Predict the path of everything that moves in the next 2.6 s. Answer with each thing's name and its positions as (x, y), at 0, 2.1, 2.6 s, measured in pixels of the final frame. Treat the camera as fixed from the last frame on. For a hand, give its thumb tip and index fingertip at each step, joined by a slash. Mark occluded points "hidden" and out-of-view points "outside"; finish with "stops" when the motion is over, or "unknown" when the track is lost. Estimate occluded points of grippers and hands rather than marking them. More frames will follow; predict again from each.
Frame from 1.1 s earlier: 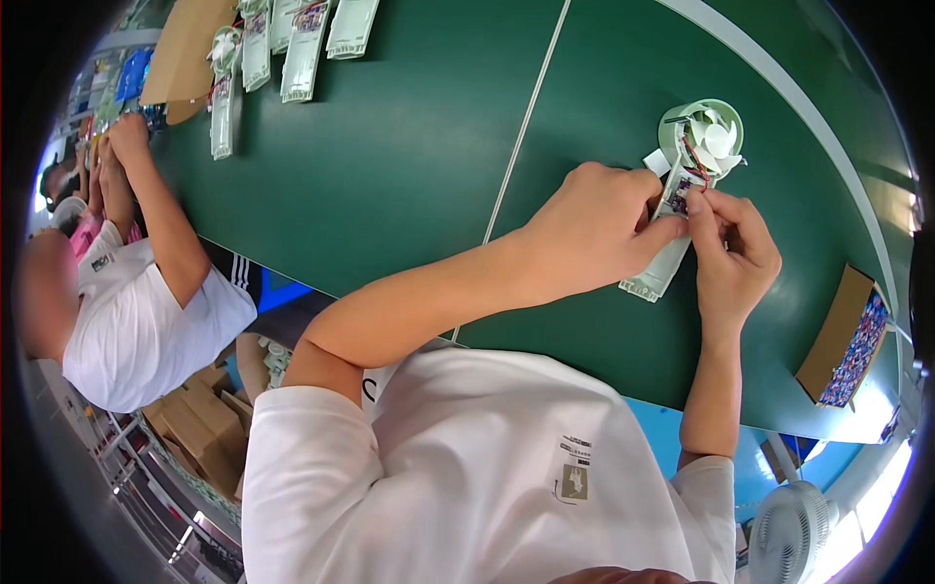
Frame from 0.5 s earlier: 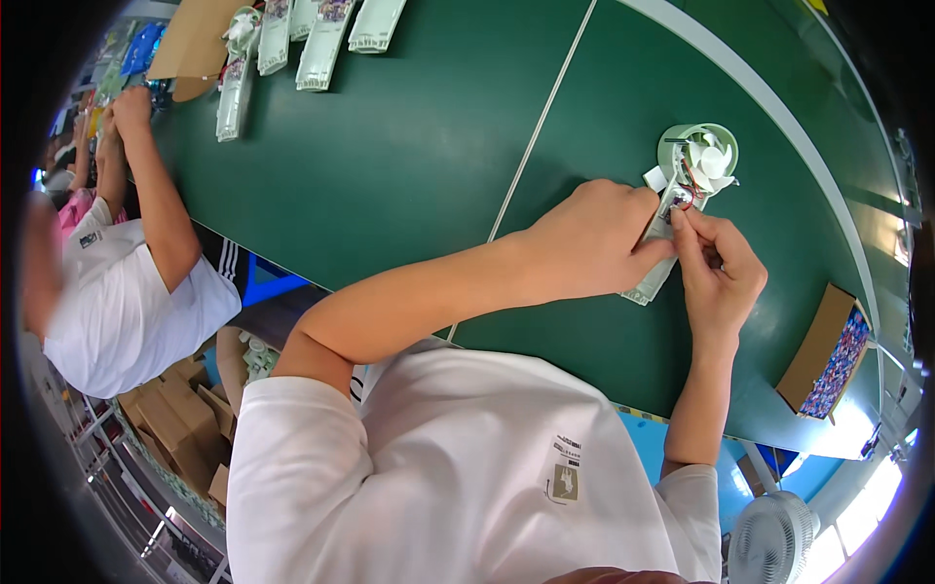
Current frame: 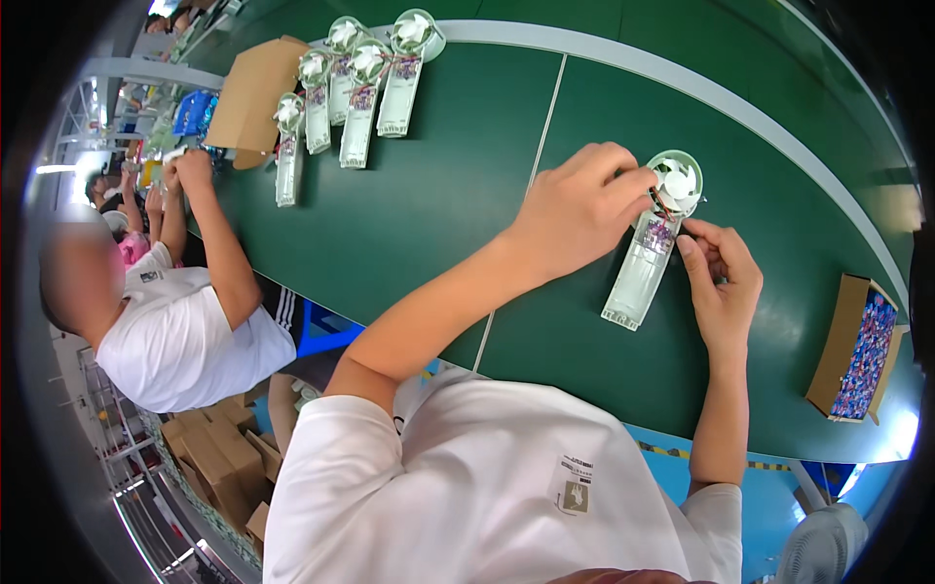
left hand: (639, 199)/(648, 186) (636, 218)/(643, 205) (635, 229)/(647, 188)
right hand: (686, 242)/(686, 229) (668, 246)/(667, 235) (671, 244)/(666, 230)

